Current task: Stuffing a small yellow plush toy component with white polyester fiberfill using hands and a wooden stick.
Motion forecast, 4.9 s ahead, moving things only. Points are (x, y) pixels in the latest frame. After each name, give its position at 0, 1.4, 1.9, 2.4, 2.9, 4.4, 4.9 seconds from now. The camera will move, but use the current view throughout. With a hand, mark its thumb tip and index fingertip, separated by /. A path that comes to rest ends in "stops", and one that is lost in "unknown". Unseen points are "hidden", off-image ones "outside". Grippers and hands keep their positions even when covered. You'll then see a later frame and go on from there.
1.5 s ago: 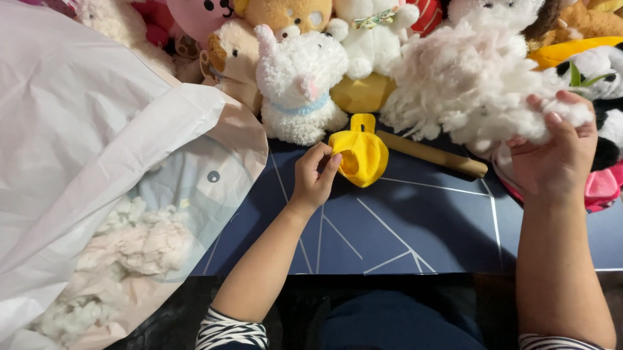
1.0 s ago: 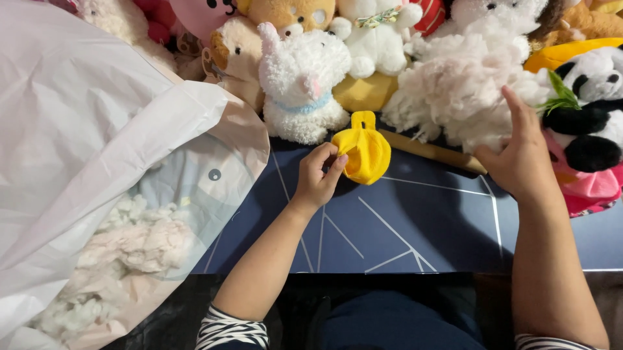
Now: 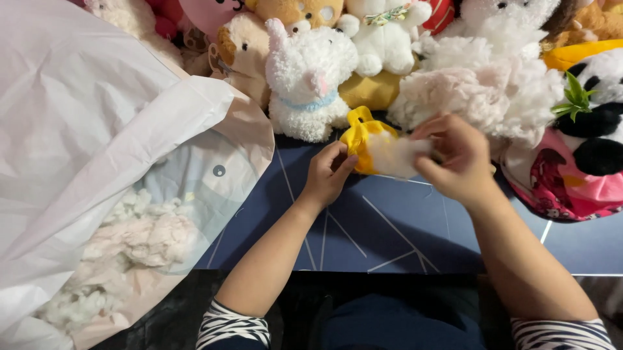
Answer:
small yellow plush shell: (366, 142) (371, 142) (368, 143) (370, 144) (372, 160) (354, 137) (354, 139)
large pile of white fiberfill: (475, 89) (475, 89) (475, 89) (475, 89) (475, 89) (468, 90) (488, 89)
tuft of white fiberfill: (399, 156) (380, 155) (373, 156) hidden hidden hidden hidden
left hand: (356, 153)/(351, 163) (375, 170)/(361, 176) (363, 167)/(359, 178) (374, 169)/(365, 180) (397, 198)/(387, 203) (341, 149)/(338, 155) (343, 151)/(338, 157)
right hand: (417, 150)/(421, 139) (377, 164)/(381, 147) (374, 161)/(385, 157) (383, 161)/(383, 138) (381, 163)/(379, 136) (517, 120)/(529, 96) (576, 94)/(603, 79)

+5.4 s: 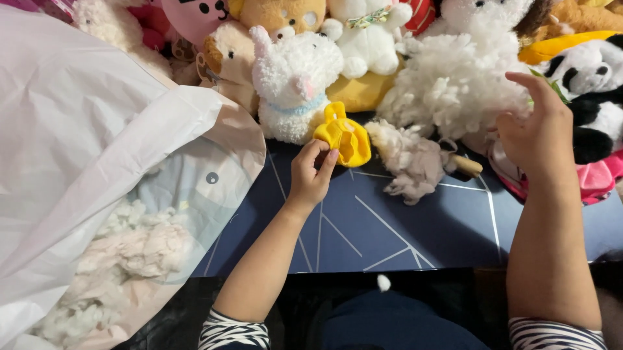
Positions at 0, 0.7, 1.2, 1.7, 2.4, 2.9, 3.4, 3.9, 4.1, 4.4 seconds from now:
small yellow plush shell: (344, 138) (344, 138) (342, 139) (342, 139) (343, 137) (336, 127) (339, 123) (342, 122) (341, 123) (342, 130)
tuft of white fiberfill: hidden hidden hidden (522, 23) (431, 79) (348, 144) (340, 149) (334, 142) (340, 147) hidden
left hand: (336, 152)/(330, 157) (335, 152)/(330, 157) (334, 152)/(329, 158) (336, 152)/(330, 159) (332, 146)/(329, 158) (337, 148)/(337, 154) (337, 151)/(337, 150) (333, 146)/(334, 149) (337, 152)/(332, 159) (350, 162)/(341, 171)
right hand: (513, 116)/(507, 76) (530, 64)/(548, 36) (456, 75)/(466, 76) (518, 21)/outside (440, 74)/(446, 69) (352, 155)/(357, 142) (345, 156)/(345, 146) (340, 145)/(343, 147) (338, 150)/(348, 150) (360, 139)/(359, 137)

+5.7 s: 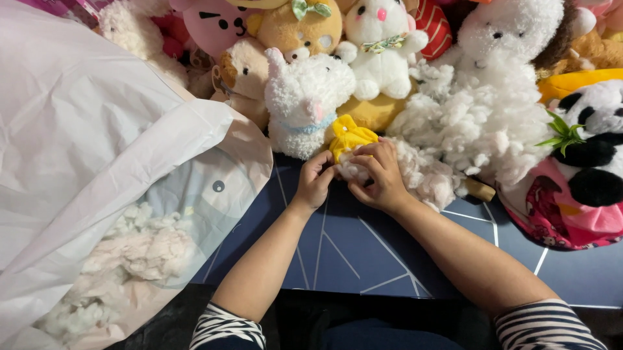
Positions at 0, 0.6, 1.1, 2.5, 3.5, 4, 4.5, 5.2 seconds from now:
small yellow plush shell: (350, 139) (351, 141) (351, 138) (360, 144) (362, 161) (354, 156) stops
left hand: (342, 164)/(339, 174) (338, 162)/(337, 172) (334, 159)/(335, 168) (345, 154)/(345, 164) (371, 193)/(366, 202) (328, 154)/(326, 161) (354, 175)/(349, 178) (341, 161)/(340, 166)
right hand: (349, 175)/(352, 161) (358, 174)/(361, 158) (346, 173)/(345, 166) (367, 156)/(371, 142) (375, 152)/(372, 133) (359, 164)/(369, 144) (347, 173)/(363, 177) (356, 172)/(353, 166)

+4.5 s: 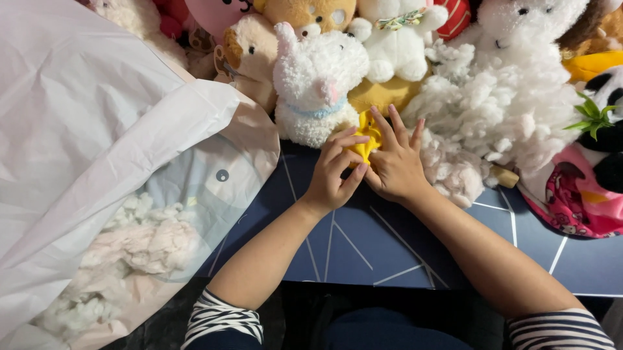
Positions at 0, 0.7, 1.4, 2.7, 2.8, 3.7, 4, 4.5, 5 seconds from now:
small yellow plush shell: (366, 139) (368, 140) (369, 133) (369, 141) (371, 143) (361, 151) (361, 148) (362, 147) (357, 146)
large pile of white fiberfill: (492, 105) (492, 105) (492, 105) (500, 100) (503, 99) (497, 96) stops
tuft of white fiberfill: hidden hidden hidden hidden hidden (382, 145) (373, 146) (365, 142) hidden
left hand: (368, 163)/(362, 166) (353, 148)/(352, 154) (360, 161)/(361, 168) (363, 163)/(354, 118) (365, 169)/(361, 124) (372, 172)/(361, 129) (370, 167)/(358, 128) (370, 164)/(360, 128) (372, 170)/(359, 123)
right hand: (358, 161)/(374, 166) (367, 161)/(364, 154) (362, 152)/(368, 151) (422, 126)/(440, 91) (434, 116)/(439, 92) (381, 151)/(369, 133) (369, 153)/(361, 142) (369, 153)/(370, 151) (360, 166)/(364, 161)

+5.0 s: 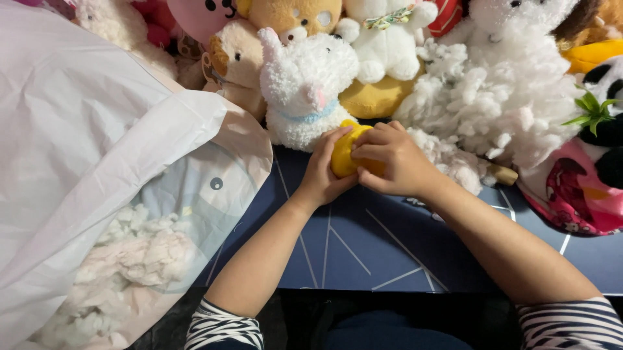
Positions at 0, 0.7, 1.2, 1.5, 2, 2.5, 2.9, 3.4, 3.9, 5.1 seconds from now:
small yellow plush shell: (350, 150) (359, 153) (352, 158) (360, 147) (364, 151) stops
large pile of white fiberfill: (489, 95) (489, 95) (489, 95) (489, 95) (479, 96) (469, 99) (494, 92) (490, 95) (481, 95) (492, 92)
handful of white fiberfill: hidden hidden hidden hidden hidden hidden hidden (450, 77) (495, 70) (436, 113)
left hand: (366, 173)/(351, 126) (371, 187)/(361, 132) (365, 180)/(361, 142) (363, 168)/(340, 130) (366, 174)/(349, 138) (363, 174)/(348, 141) stops
right hand: (354, 170)/(358, 164) (350, 159)/(376, 153) (341, 183)/(365, 167) (411, 110)/(411, 96) (472, 104)/(470, 97) (493, 69)/(486, 63) (419, 120)/(424, 98) (442, 81)/(448, 82) (496, 68)/(489, 60) (450, 124)/(428, 109)

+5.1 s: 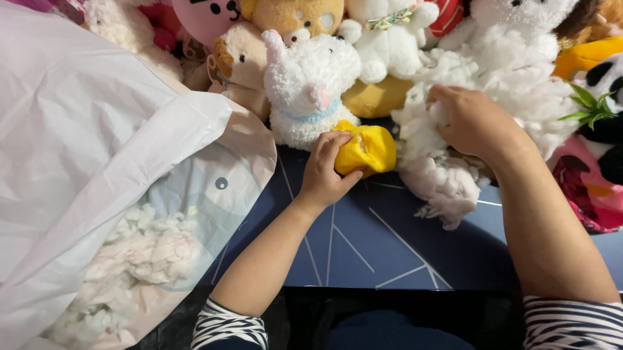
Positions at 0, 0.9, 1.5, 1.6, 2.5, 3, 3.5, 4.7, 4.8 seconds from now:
small yellow plush shell: (366, 150) (365, 150) (365, 150) (366, 150) (365, 149) (365, 155) (351, 155) stops
large pile of white fiberfill: (492, 89) (477, 94) (473, 101) stops
handful of white fiberfill: (438, 112) (477, 73) (529, 54) (525, 57) (587, 48) (423, 134) (371, 149) stops
left hand: (364, 168)/(351, 137) (363, 169)/(350, 139) (363, 168)/(350, 138) (362, 169)/(350, 139) (367, 169)/(351, 139) (369, 175)/(355, 140) (361, 170)/(354, 139) (354, 156)/(350, 146) (353, 153)/(351, 151)
right hand: (452, 122)/(430, 108) (452, 84)/(470, 67) (536, 69)/(524, 17) (524, 72)/(507, 37) (579, 63)/(604, 9) (445, 122)/(406, 110) (366, 158)/(370, 144) (365, 158)/(379, 132) (370, 159)/(381, 132)

